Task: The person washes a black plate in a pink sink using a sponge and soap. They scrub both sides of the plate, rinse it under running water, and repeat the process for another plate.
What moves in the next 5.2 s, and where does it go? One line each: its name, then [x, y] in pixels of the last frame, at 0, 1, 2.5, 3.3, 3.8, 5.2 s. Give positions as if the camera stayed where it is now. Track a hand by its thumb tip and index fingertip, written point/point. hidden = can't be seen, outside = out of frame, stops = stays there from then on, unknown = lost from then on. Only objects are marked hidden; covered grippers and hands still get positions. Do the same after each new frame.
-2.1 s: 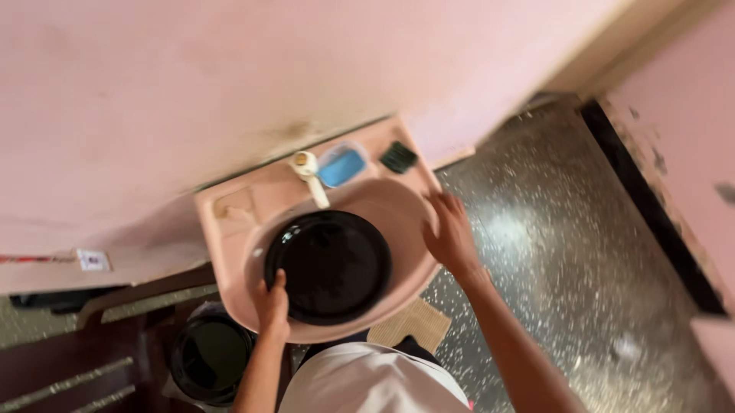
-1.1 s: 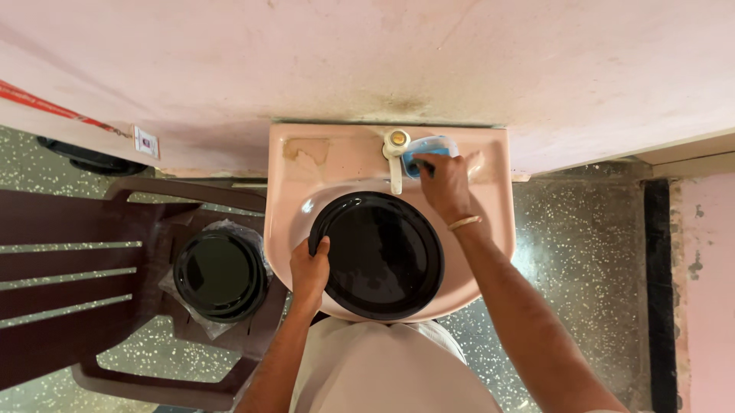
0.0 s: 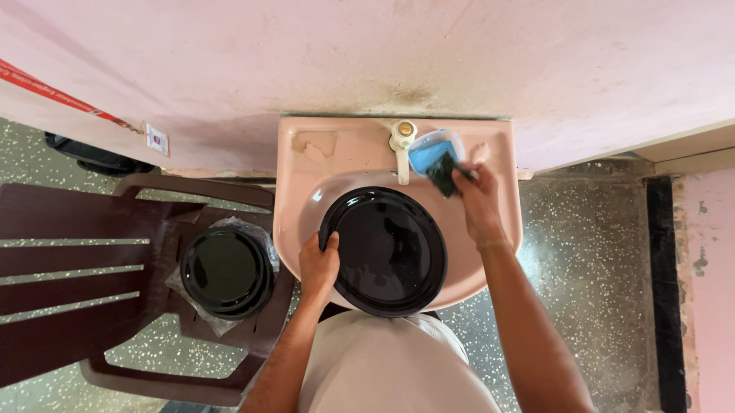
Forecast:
round black plate: [384, 251] [397, 305] [411, 336] [401, 340] stops
dark green scrub sponge: [446, 173] hidden hidden [413, 320] [417, 318] hidden
left hand: [336, 233]/[335, 245] [338, 264]/[345, 280] [362, 310]/[361, 318] [354, 317]/[359, 331] [354, 320]/[360, 332] [343, 329]/[354, 343]
right hand: [455, 173]/[457, 170] [373, 306]/[356, 277] [381, 336]/[390, 300] [407, 339]/[405, 312] [412, 341]/[402, 321] [364, 328]/[366, 295]

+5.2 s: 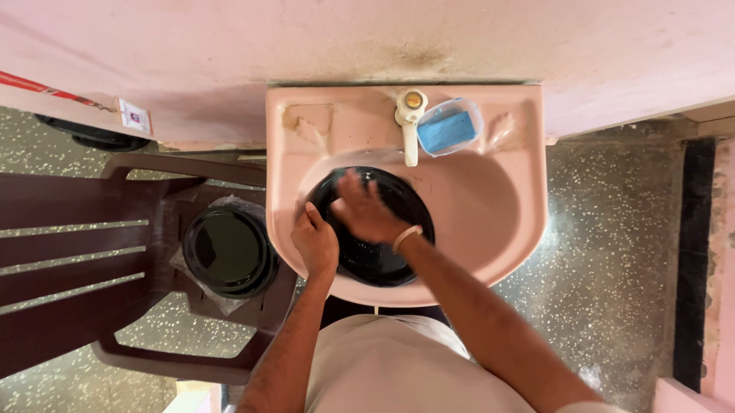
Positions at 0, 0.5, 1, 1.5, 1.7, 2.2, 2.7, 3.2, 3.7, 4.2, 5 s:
round black plate: [371, 226] [378, 225] [380, 222] [381, 220] [382, 224] [381, 226] [382, 225] [383, 226] [383, 231] [383, 233] [390, 231]
dark green scrub sponge: hidden [335, 196] [324, 210] [331, 209] [336, 189] [341, 200] [354, 218] [362, 241] [364, 265] [364, 265] [395, 188]
left hand: [309, 204]/[323, 223] [314, 203]/[328, 220] [311, 209]/[331, 221] [313, 206]/[332, 226] [309, 208]/[324, 210] [319, 207]/[330, 226] [324, 208]/[332, 222] [327, 213]/[334, 224] [327, 218]/[333, 228] [327, 219]/[333, 230] [340, 221]/[333, 217]
right hand: [335, 208]/[339, 178] [340, 225]/[336, 198] [338, 235]/[320, 208] [347, 242]/[336, 213] [341, 211]/[335, 184] [351, 230]/[343, 206] [363, 248]/[352, 224] [369, 285]/[357, 251] [381, 305]/[368, 271] [373, 307]/[367, 270] [374, 223]/[388, 193]

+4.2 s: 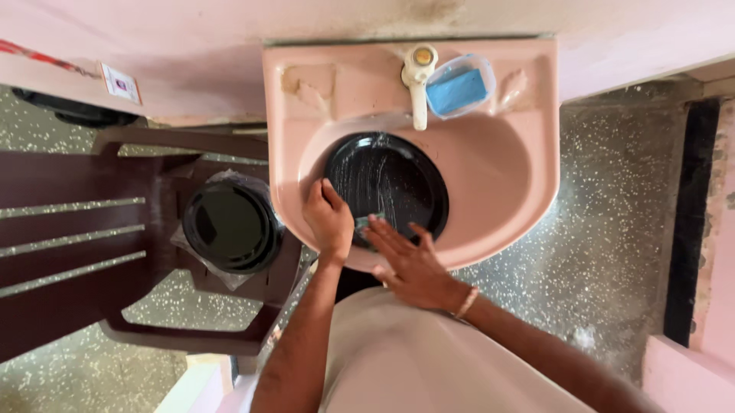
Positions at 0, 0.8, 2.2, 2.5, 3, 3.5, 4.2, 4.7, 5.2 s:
round black plate: [385, 193] [391, 190] [388, 194] [391, 193] [393, 193] [393, 194] [403, 193] stops
dark green scrub sponge: [366, 226] [396, 147] hidden [357, 209] [353, 207] [339, 172] [380, 144] [384, 150] [366, 147]
left hand: [326, 180]/[333, 192] [340, 181]/[332, 178] [337, 185]/[336, 188] [325, 186]/[333, 189] [319, 190]/[329, 184] [324, 186]/[340, 196] [353, 184]/[342, 192] [350, 187]/[343, 197] [345, 187]/[344, 200]
right hand: [377, 267]/[369, 231] [374, 184]/[388, 153] [377, 166]/[382, 142] [370, 244]/[354, 214] [365, 232]/[346, 207] [351, 210]/[337, 181] [371, 175]/[368, 149] [374, 186]/[365, 158] [367, 180]/[365, 154]

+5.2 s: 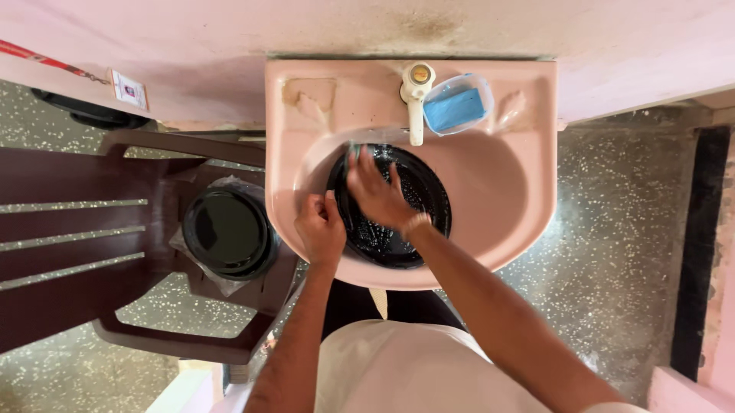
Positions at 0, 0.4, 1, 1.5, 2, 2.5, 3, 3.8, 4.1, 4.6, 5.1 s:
dark green scrub sponge: [356, 154] [360, 158] [350, 201] [352, 164] [425, 177] [434, 220] [340, 180] [431, 200] [359, 202] [427, 235] [398, 187]
left hand: [331, 193]/[329, 206] [340, 195]/[331, 208] [338, 194]/[332, 206] [338, 193]/[333, 205] [337, 193]/[331, 204] [340, 192]/[334, 203] [328, 187]/[336, 198] [339, 192]/[333, 202] [339, 193]/[333, 204] [344, 204]/[338, 192] [379, 220]/[371, 215]
right hand: [355, 187]/[356, 161] [352, 190]/[353, 160] [356, 248]/[350, 209] [359, 207]/[348, 185] [415, 216]/[425, 177] [406, 252]/[433, 235] [346, 215]/[340, 179] [420, 234]/[414, 202] [353, 251]/[350, 207] [445, 243]/[426, 238] [403, 192]/[392, 180]

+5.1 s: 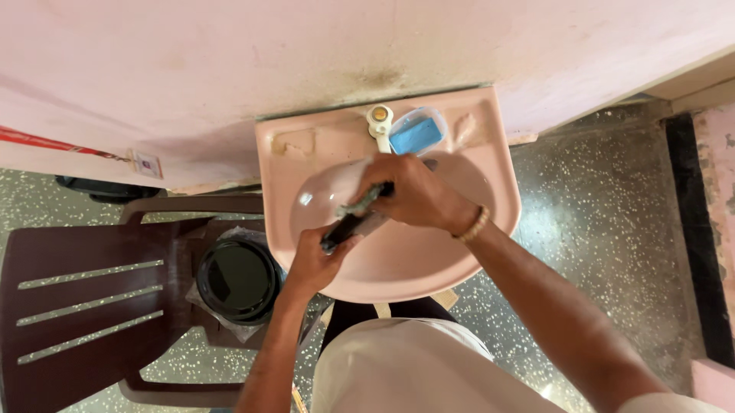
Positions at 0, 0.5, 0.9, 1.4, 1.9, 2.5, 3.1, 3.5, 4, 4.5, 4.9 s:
round black plate: [357, 216] [347, 228] [359, 233] stops
dark green scrub sponge: [362, 203] [421, 203] [426, 218] [403, 222] [384, 214] [385, 211] [376, 211] [379, 210] [381, 209] [393, 261] [408, 260]
left hand: [359, 238]/[353, 235] [318, 257]/[314, 242] [336, 252]/[334, 245] [344, 245]/[332, 245] [347, 240]/[345, 235] [346, 238]/[345, 235] [347, 240]/[344, 236] [346, 239]/[344, 236] [345, 241]/[342, 238] [340, 236]/[329, 231] [342, 238]/[331, 233]
right hand: [368, 207]/[356, 198] [419, 199]/[414, 192] [427, 221]/[416, 208] [386, 233]/[394, 223] [373, 226]/[373, 212] [370, 221]/[371, 211] [374, 216]/[369, 213] [368, 222]/[367, 211] [370, 221]/[371, 210] [417, 271]/[387, 255] [426, 280]/[406, 251]

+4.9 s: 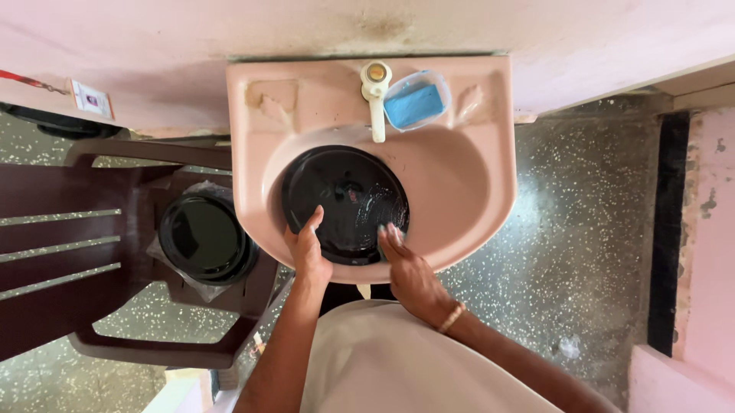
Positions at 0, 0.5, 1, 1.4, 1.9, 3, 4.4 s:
dark green scrub sponge: [389, 239] [376, 199] [357, 163] [337, 181] [306, 208] [372, 174] [334, 239]
left hand: [320, 209]/[309, 201] [316, 207]/[307, 202] [317, 206]/[316, 202] [299, 207]/[302, 207] [270, 223]/[304, 211] [287, 202]/[307, 199] [286, 207]/[309, 200]
right hand: [406, 261]/[389, 229] [391, 217]/[364, 189] [372, 182]/[345, 154] [308, 196]/[304, 182] [327, 237]/[308, 222] [369, 207]/[353, 184] [356, 254]/[327, 249]

